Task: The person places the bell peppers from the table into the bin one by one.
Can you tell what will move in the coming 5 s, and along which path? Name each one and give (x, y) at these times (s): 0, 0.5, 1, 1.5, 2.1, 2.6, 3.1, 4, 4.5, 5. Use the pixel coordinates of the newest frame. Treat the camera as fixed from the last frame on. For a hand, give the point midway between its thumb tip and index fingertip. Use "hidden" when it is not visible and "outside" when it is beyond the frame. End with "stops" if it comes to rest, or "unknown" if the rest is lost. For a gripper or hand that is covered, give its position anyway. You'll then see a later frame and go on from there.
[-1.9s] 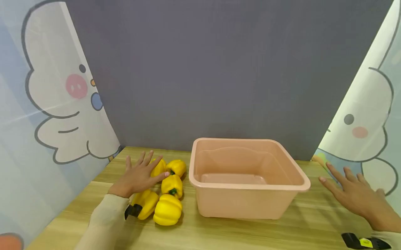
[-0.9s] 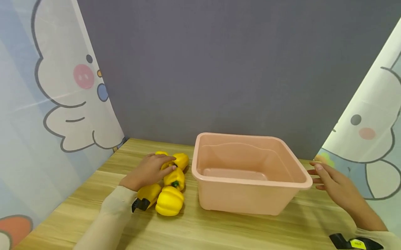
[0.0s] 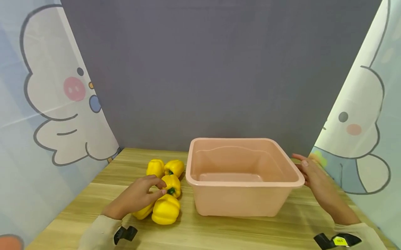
yellow bell pepper: (166, 210) (166, 210) (166, 210) (166, 209) (165, 208) (166, 204) (164, 200) (162, 193) (160, 189) (159, 183)
left hand: (164, 193) (162, 198) (162, 205) (163, 207) (164, 208) (164, 202) (160, 200) (158, 192) (156, 189) (153, 184)
right hand: (302, 160) (296, 162) stops

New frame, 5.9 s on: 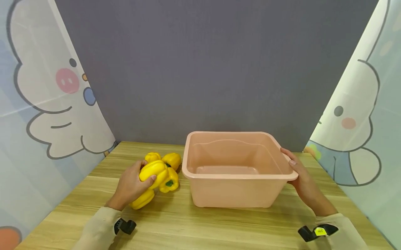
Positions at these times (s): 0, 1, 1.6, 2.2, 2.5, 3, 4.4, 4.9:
yellow bell pepper: (154, 174) (151, 170) (151, 170) (150, 164) (149, 161) (145, 158) (163, 149) (170, 142)
left hand: (147, 174) (145, 167) (145, 166) (143, 163) (140, 161) (137, 159) (155, 147) (163, 139)

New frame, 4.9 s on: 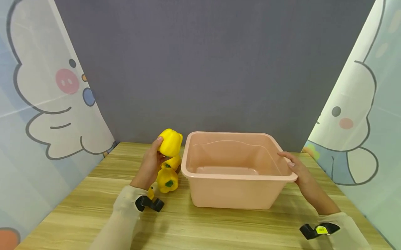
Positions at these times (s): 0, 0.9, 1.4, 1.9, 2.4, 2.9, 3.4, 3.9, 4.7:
yellow bell pepper: (170, 142) (180, 138) (184, 137) (188, 136) (192, 136) (197, 133) (207, 137) (211, 140) (228, 144)
left hand: (163, 139) (173, 135) (178, 133) (183, 132) (188, 132) (194, 132) (204, 136) (208, 139) (227, 145)

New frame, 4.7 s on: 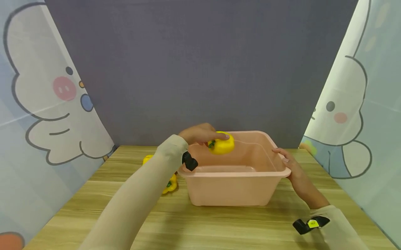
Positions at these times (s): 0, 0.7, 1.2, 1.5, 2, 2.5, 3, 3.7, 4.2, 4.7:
yellow bell pepper: (222, 143) (227, 150) (235, 148) (239, 148) (247, 150) (250, 153) (252, 153) (214, 168) stops
left hand: (221, 143) (232, 151) (241, 151) (246, 152) (251, 154) (250, 155) (254, 155) (249, 141) (226, 138) (212, 137)

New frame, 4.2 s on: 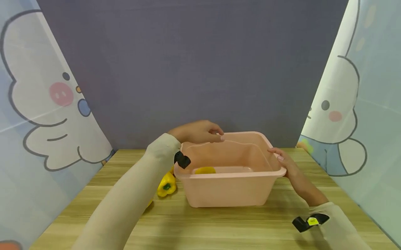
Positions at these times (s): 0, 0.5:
left hand: (225, 139) (210, 139)

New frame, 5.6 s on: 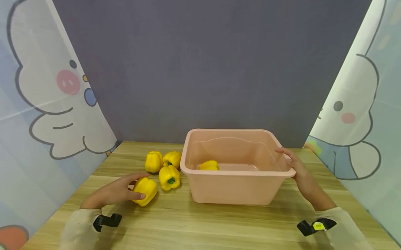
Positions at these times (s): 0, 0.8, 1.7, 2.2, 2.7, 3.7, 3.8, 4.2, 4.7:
yellow bell pepper: (145, 192) (147, 189) (147, 189) (147, 188) (147, 188) (144, 181) (144, 180) (145, 178) (148, 172)
left hand: (143, 188) (142, 188) (144, 187) (144, 188) (144, 189) (140, 178) (140, 177) (141, 174) (142, 168)

